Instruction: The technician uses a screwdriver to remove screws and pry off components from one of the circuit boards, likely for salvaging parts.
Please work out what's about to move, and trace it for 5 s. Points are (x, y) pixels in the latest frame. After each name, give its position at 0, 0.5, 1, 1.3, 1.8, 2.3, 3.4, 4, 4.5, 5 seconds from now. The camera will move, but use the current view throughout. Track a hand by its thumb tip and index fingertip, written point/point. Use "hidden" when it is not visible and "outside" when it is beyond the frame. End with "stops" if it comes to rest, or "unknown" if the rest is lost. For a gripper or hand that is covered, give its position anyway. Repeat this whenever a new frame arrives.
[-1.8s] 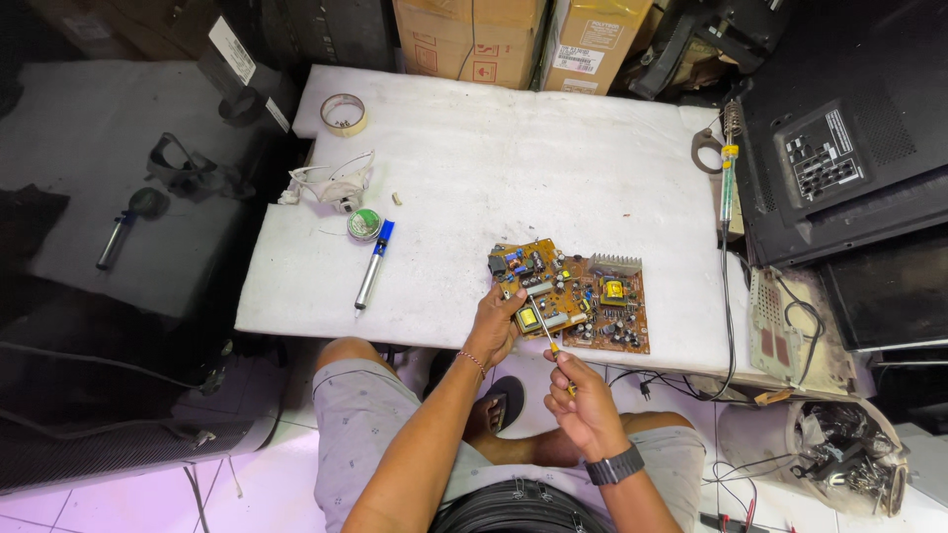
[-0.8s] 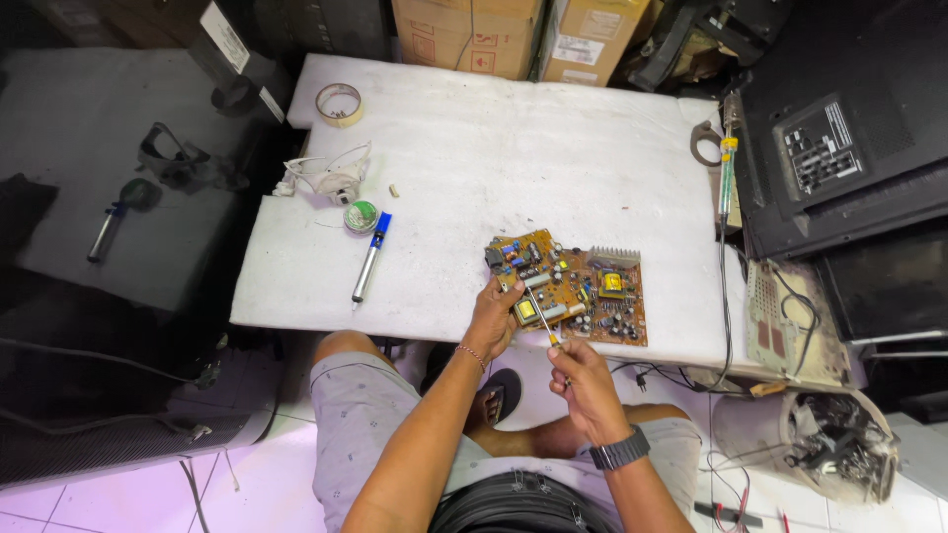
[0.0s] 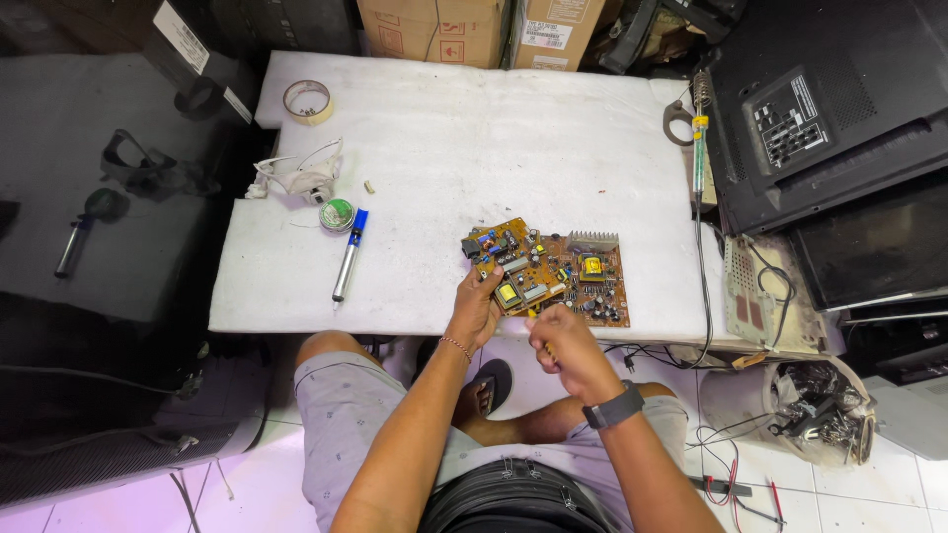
yellow and black screwdriver: (533, 315) (537, 323) (540, 320) (540, 321) (539, 321) (539, 324) (540, 326) (540, 328) (541, 327) (553, 327)
right hand: (527, 332)/(536, 320) (539, 332)/(537, 338) (547, 340)/(548, 317) (540, 337)/(548, 324) (535, 337)/(549, 320) (537, 336)/(550, 329) (551, 339)/(539, 341) (547, 342)/(545, 335) (551, 340)/(548, 332) (553, 344)/(563, 335)

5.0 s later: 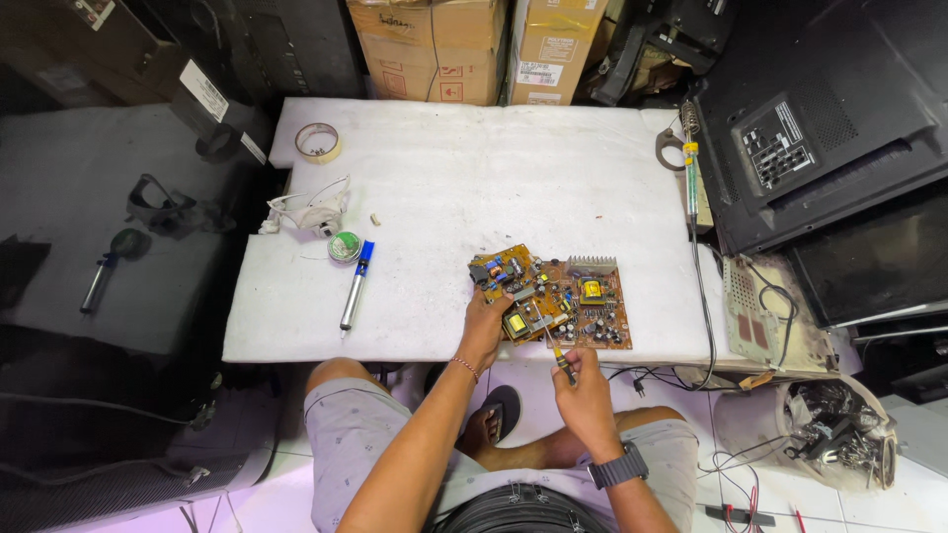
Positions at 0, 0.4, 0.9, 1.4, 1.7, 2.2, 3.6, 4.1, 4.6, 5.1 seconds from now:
yellow and black screwdriver: (557, 352) (531, 306) (527, 295) (586, 281) (633, 265) (655, 284) (550, 359) (568, 365) (552, 366) (546, 358)
left hand: (513, 293)/(503, 277) (512, 294)/(503, 281) (515, 295)/(503, 279) (511, 300)/(504, 290) (507, 301)/(501, 291) (498, 298)/(500, 292) (505, 297)/(485, 298) (518, 306)/(506, 290) (494, 299)/(503, 291) (484, 292)/(499, 287)
right hand: (558, 369)/(567, 360) (519, 312)/(522, 309) (517, 308)/(522, 312) (574, 291)/(571, 290) (613, 274)/(615, 277) (642, 293)/(644, 291) (557, 375)/(552, 364) (585, 388)/(573, 369) (572, 394)/(560, 368) (563, 384)/(554, 361)

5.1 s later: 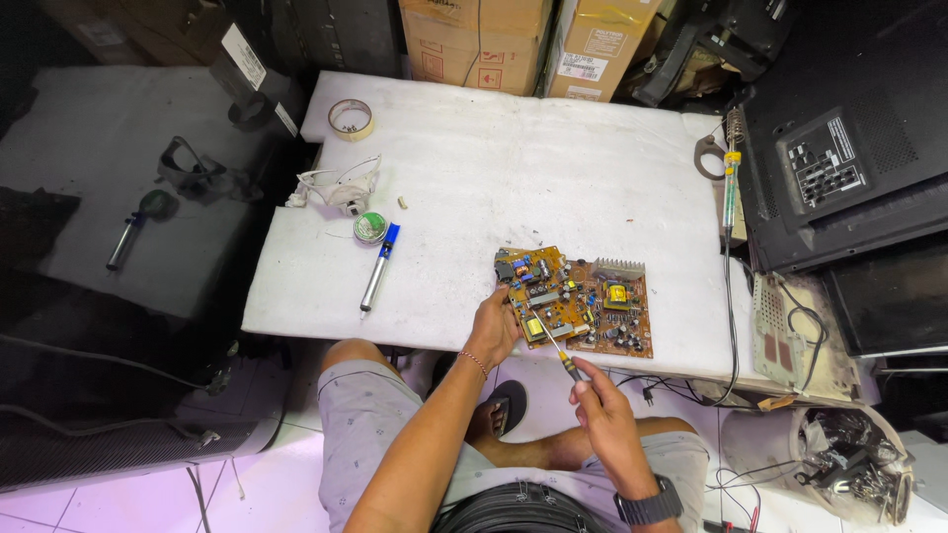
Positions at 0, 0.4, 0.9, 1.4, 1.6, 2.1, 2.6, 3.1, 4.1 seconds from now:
yellow and black screwdriver: (564, 357) (585, 313) (599, 334) (609, 332) (614, 328) (611, 330) (601, 348) (587, 356) (577, 357)
left hand: (506, 285)/(522, 280) (516, 290)/(523, 289) (523, 304)/(518, 286) (518, 298)/(519, 287) (514, 299)/(514, 294) (515, 302)/(509, 300) (507, 278)/(523, 255) (546, 334)/(547, 299) (544, 316)/(544, 309)
right hand: (581, 384)/(572, 360) (599, 332)/(592, 308) (618, 364)/(612, 341) (629, 361)/(624, 343) (641, 357)/(631, 339) (638, 356)/(627, 339) (625, 371)/(615, 351) (607, 382)/(600, 363) (594, 385)/(589, 365)

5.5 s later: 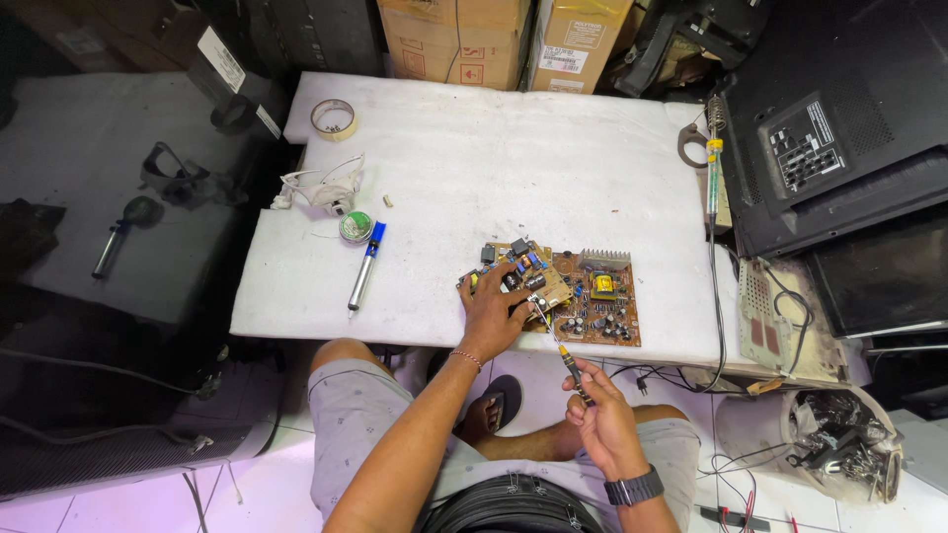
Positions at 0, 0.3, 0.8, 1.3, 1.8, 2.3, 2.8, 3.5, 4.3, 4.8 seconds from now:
right hand: (581, 380)/(573, 362) (576, 377)/(573, 359) (583, 367)/(577, 362) (564, 358)/(552, 359) (550, 364)/(563, 362) (552, 366)/(564, 367) (559, 369)/(573, 363) (570, 370)/(562, 373) (559, 373)/(572, 364) (565, 371)/(574, 363)

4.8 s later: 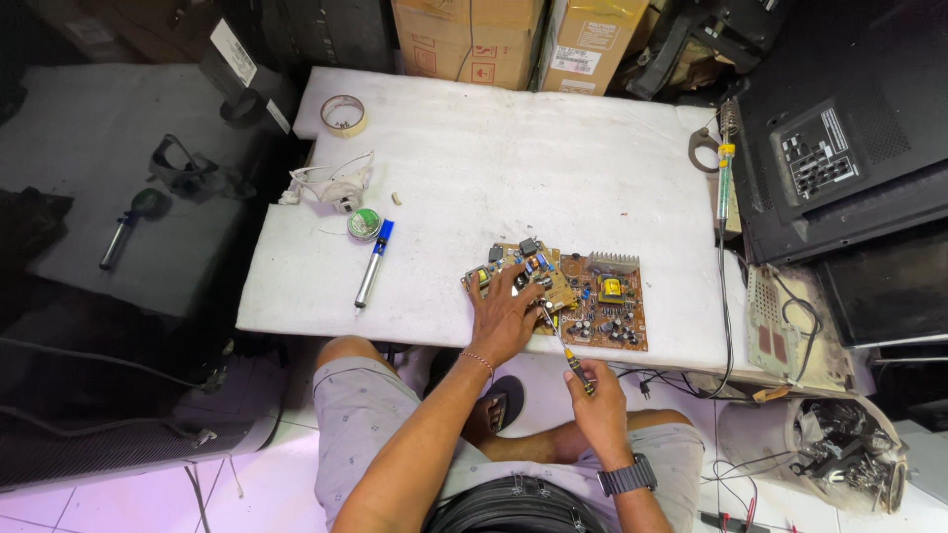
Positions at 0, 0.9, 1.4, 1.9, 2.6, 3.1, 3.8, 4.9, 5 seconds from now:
yellow and black screwdriver: (569, 354) (567, 354) (567, 355) (570, 353) (587, 355) (594, 338) (650, 289) (665, 285) (632, 296)
left hand: (539, 311)/(542, 298) (535, 313)/(544, 305) (535, 314)/(543, 307) (535, 314)/(544, 303) (537, 306)/(543, 309) (571, 335)/(574, 324) (552, 317)/(558, 293) (531, 322)/(534, 297) (528, 326)/(533, 297)
right hand: (570, 374)/(579, 366) (572, 380)/(577, 366) (573, 377)/(576, 363) (580, 374)/(581, 360) (593, 377)/(598, 364) (581, 345)/(576, 345) (627, 299)/(626, 300) (647, 297)/(643, 293) (625, 307)/(621, 308)

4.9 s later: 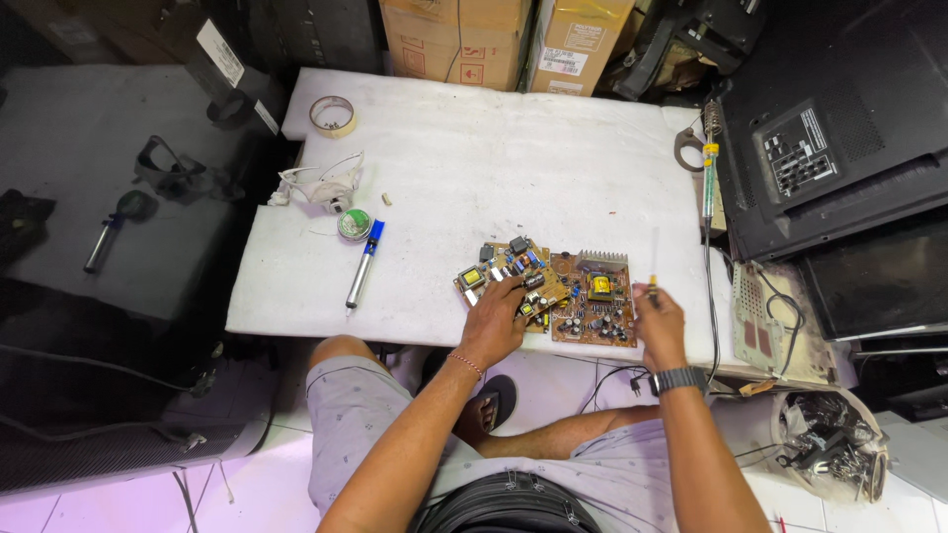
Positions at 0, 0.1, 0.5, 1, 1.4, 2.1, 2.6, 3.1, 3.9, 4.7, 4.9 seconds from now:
yellow and black screwdriver: (653, 281) (622, 293) (559, 338) (547, 356) (549, 349) (536, 355) (562, 353) (563, 354) (549, 316) (572, 353) (570, 351)
yellow-brown circuit board: (512, 284) (512, 284) (511, 283) (511, 287) (509, 285) (508, 286) (504, 287) (525, 294) (527, 297) (526, 301) (521, 295)
left hand: (523, 320)/(525, 295) (520, 323)/(524, 294) (509, 323)/(516, 295) (484, 301)/(498, 291) (470, 294)/(450, 277) (489, 302)/(464, 291) (477, 286)/(455, 269) (493, 256)/(508, 256) (499, 282)/(490, 270) (493, 268)/(496, 264) (492, 261)/(499, 265)
right hand: (636, 293)/(633, 289) (615, 304)/(611, 305) (574, 360)/(557, 357) (561, 375)/(548, 373) (562, 370)/(553, 356) (550, 375)/(540, 360) (576, 376)/(570, 357) (577, 377)/(567, 364) (573, 341)/(561, 327) (595, 381)/(585, 365) (593, 384)/(584, 367)

